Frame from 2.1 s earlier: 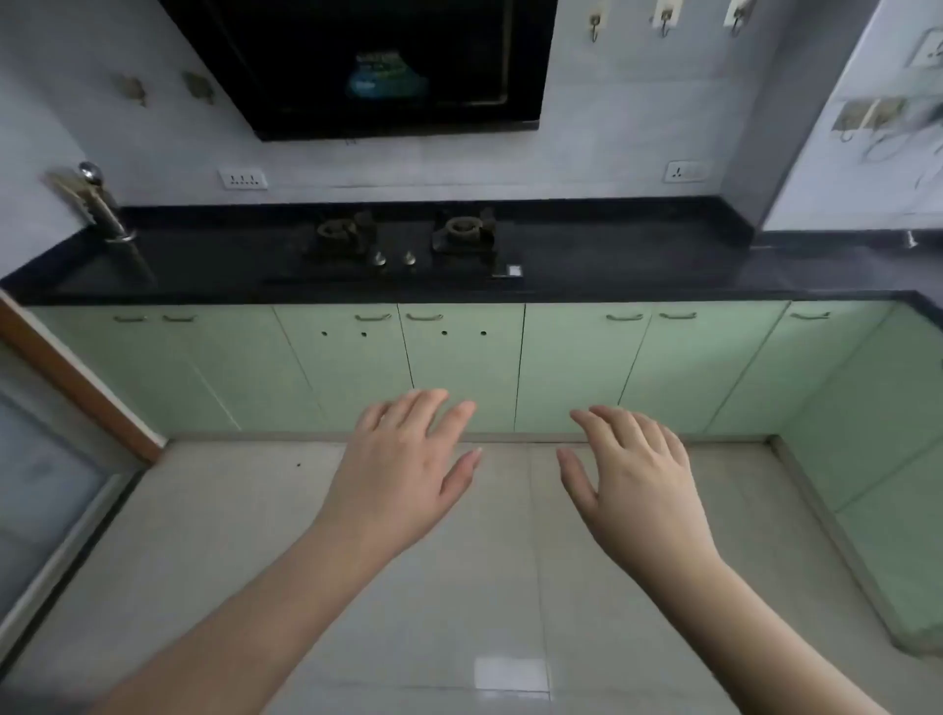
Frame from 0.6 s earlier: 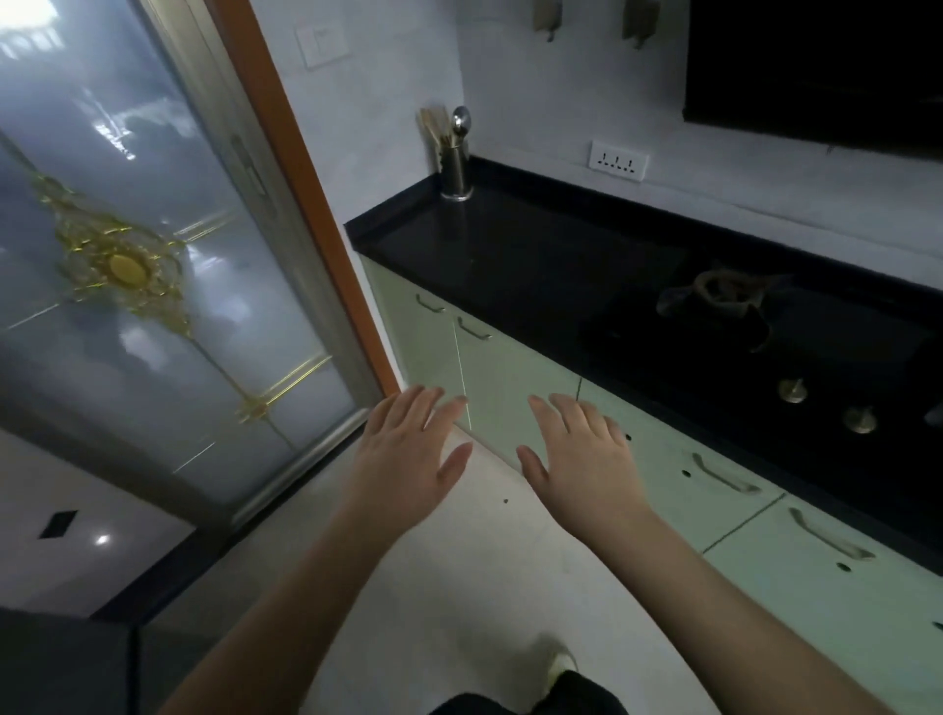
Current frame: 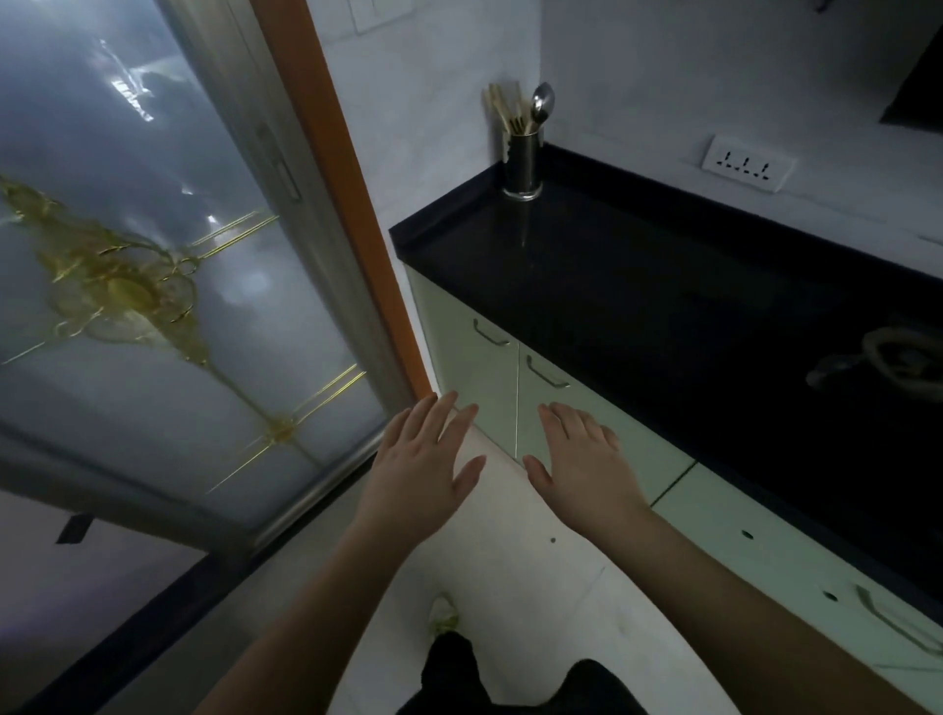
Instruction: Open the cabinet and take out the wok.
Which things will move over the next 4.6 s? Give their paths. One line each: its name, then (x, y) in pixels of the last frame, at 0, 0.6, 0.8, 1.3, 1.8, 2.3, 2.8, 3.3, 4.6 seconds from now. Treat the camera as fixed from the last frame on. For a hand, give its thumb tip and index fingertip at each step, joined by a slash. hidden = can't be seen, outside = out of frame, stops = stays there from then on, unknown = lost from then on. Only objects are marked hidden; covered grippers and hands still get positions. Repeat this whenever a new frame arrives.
pale green cabinet door: (469, 361) (469, 361) (469, 361) (469, 361) (469, 361) (465, 354) (448, 351) (445, 355) (418, 348)
pale green cabinet door: (592, 413) (592, 413) (592, 413) (592, 413) (592, 413) (585, 446) (583, 464) (588, 485) (626, 560)
left hand: (485, 452)/(472, 397) (446, 370)/(459, 342) (462, 375)/(476, 351) (470, 365)/(497, 348) (470, 356)/(493, 347) (467, 368)/(500, 344) (453, 381)/(476, 344) (434, 386)/(456, 361) (372, 394)/(391, 378)
right hand: (525, 449)/(543, 400) (489, 409)/(514, 377) (499, 404)/(521, 369) (500, 387)/(527, 363) (498, 377)/(518, 378) (490, 391)/(505, 400) (466, 417)/(499, 401) (467, 458)/(491, 436) (473, 538)/(519, 526)

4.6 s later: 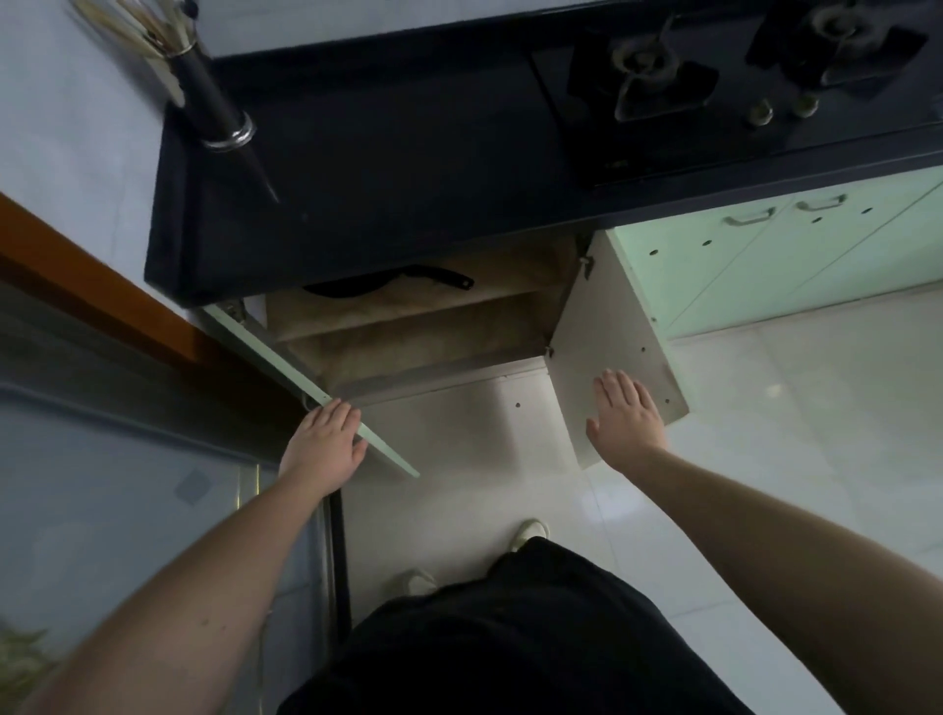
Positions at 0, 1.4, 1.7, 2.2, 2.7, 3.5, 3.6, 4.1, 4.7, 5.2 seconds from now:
pale green cabinet door: (295, 380) (253, 418) stops
black wok with handle: (358, 283) (358, 283) (358, 283) (358, 283) (358, 283) (358, 283) (355, 287) (379, 288) (400, 302) (405, 307)
left hand: (366, 435)/(357, 406) (246, 500)/(230, 457) (339, 418)/(334, 380) (423, 367)/(412, 330) (408, 348)/(403, 323) (397, 329)/(389, 306) (395, 331)/(387, 309) (407, 333)/(400, 330) (446, 353)/(448, 360) (442, 369)/(440, 374)
right hand: (589, 417)/(601, 373) (384, 430)/(399, 379) (421, 394)/(438, 346) (470, 344)/(483, 304) (444, 324)/(461, 297) (442, 288)/(456, 268) (444, 285)/(458, 273) (431, 342)/(445, 337) (442, 401)/(452, 399) (432, 417)/(441, 418)

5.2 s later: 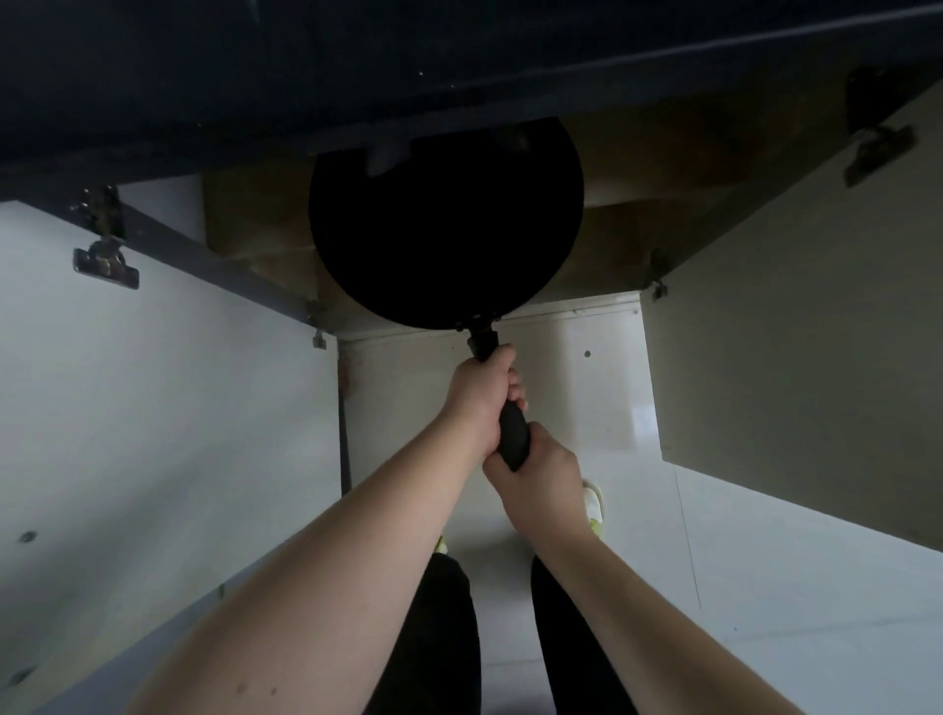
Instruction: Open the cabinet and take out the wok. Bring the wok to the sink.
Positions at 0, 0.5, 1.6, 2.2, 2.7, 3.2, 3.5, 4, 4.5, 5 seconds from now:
black wok with handle: (448, 221) (476, 273) hidden hidden hidden hidden hidden hidden hidden hidden
left hand: (513, 354)/(511, 368) (563, 506)/(549, 533) unknown
right hand: (491, 454)/(510, 462) (509, 652)/(530, 666) unknown

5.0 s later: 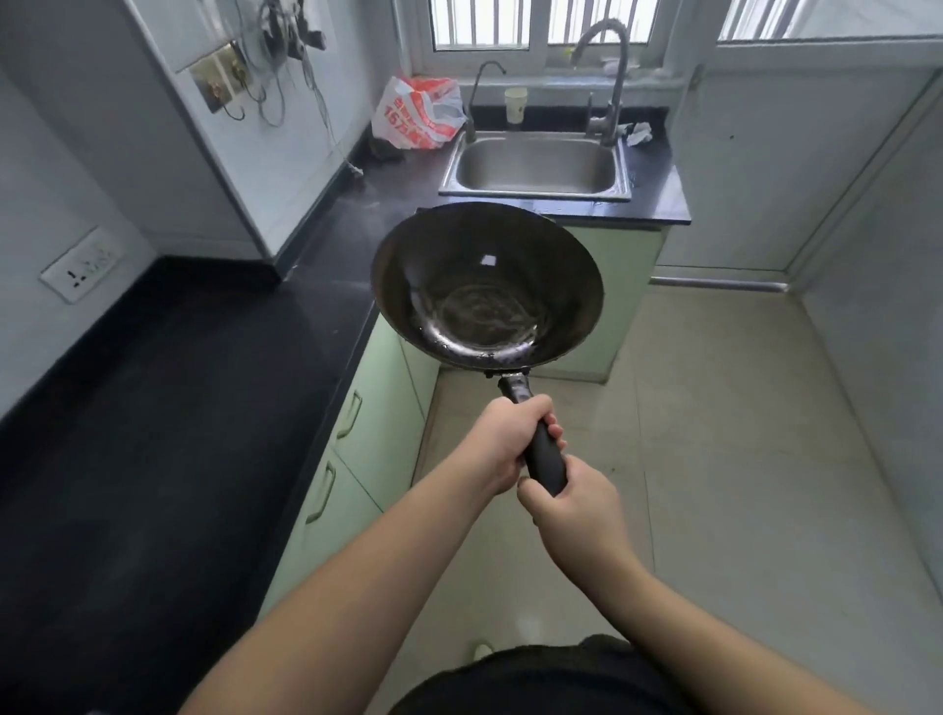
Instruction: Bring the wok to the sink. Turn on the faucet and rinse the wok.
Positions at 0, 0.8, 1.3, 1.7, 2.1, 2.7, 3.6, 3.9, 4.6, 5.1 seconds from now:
black wok with handle: (486, 288) (532, 120) (501, 97) (517, 97) (546, 114) (553, 137) (546, 140) (541, 146) (552, 151) (552, 151)
left hand: (552, 416)/(550, 417) (568, 209)/(568, 200) (536, 166)/(533, 157) (541, 160)/(538, 151) (562, 165)/(560, 156) (572, 180)/(574, 177) (557, 182)/(554, 186) (549, 181)/(548, 179) (540, 177)/(533, 190) (535, 180)/(529, 190)
right hand: (526, 481)/(545, 498) (557, 226)/(569, 226) (524, 171)/(534, 174) (522, 158)/(527, 159) (545, 163)/(550, 163) (560, 174)/(561, 173) (548, 171)/(548, 179) (572, 166)/(570, 170) (591, 124)/(589, 125) (591, 109)/(590, 99)

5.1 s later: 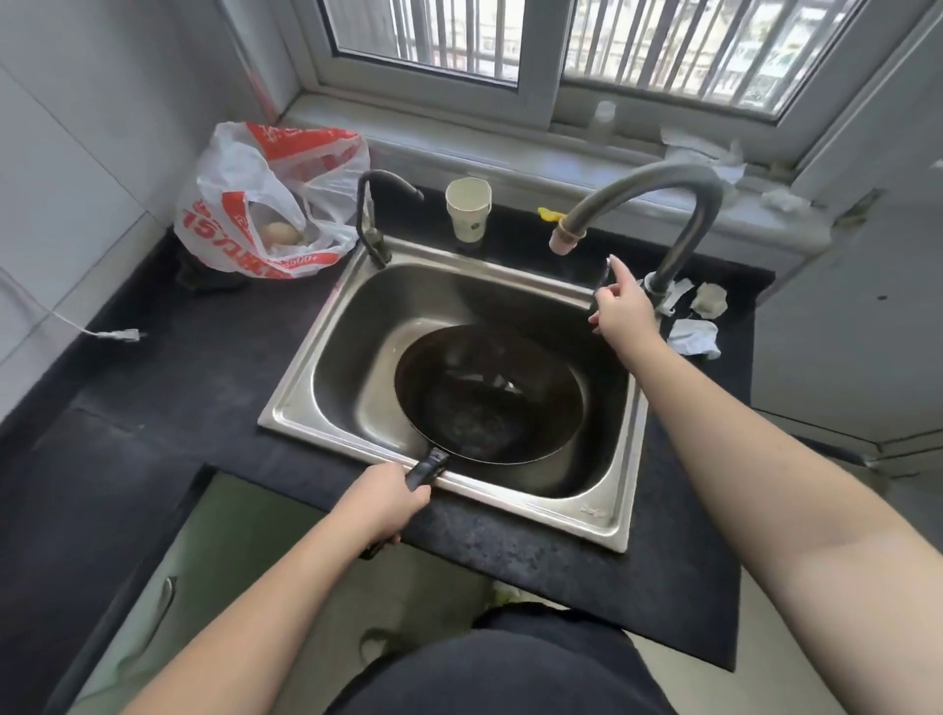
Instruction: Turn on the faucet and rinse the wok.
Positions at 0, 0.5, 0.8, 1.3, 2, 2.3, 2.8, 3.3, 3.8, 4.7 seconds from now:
black wok with handle: (489, 394) (476, 385) (477, 385) (485, 381) (476, 379) (484, 378) (471, 377) (474, 380) (476, 381) (469, 373)
left hand: (424, 488)/(411, 500) (401, 497)/(380, 512) (398, 500)/(376, 514) (390, 513)/(368, 520) (390, 515)/(368, 524) (388, 518)/(369, 524) (387, 527)/(364, 539) (389, 524)/(369, 534) (386, 522)/(366, 531) (389, 524)/(374, 534)
right hand: (605, 290)/(611, 255) (587, 307)/(596, 265) (584, 306)/(586, 268) (588, 304)/(586, 272) (591, 301)/(585, 273) (591, 304)/(584, 273) (585, 299)/(585, 271) (582, 287)/(585, 269) (581, 275)/(586, 267) (585, 275)/(585, 269)

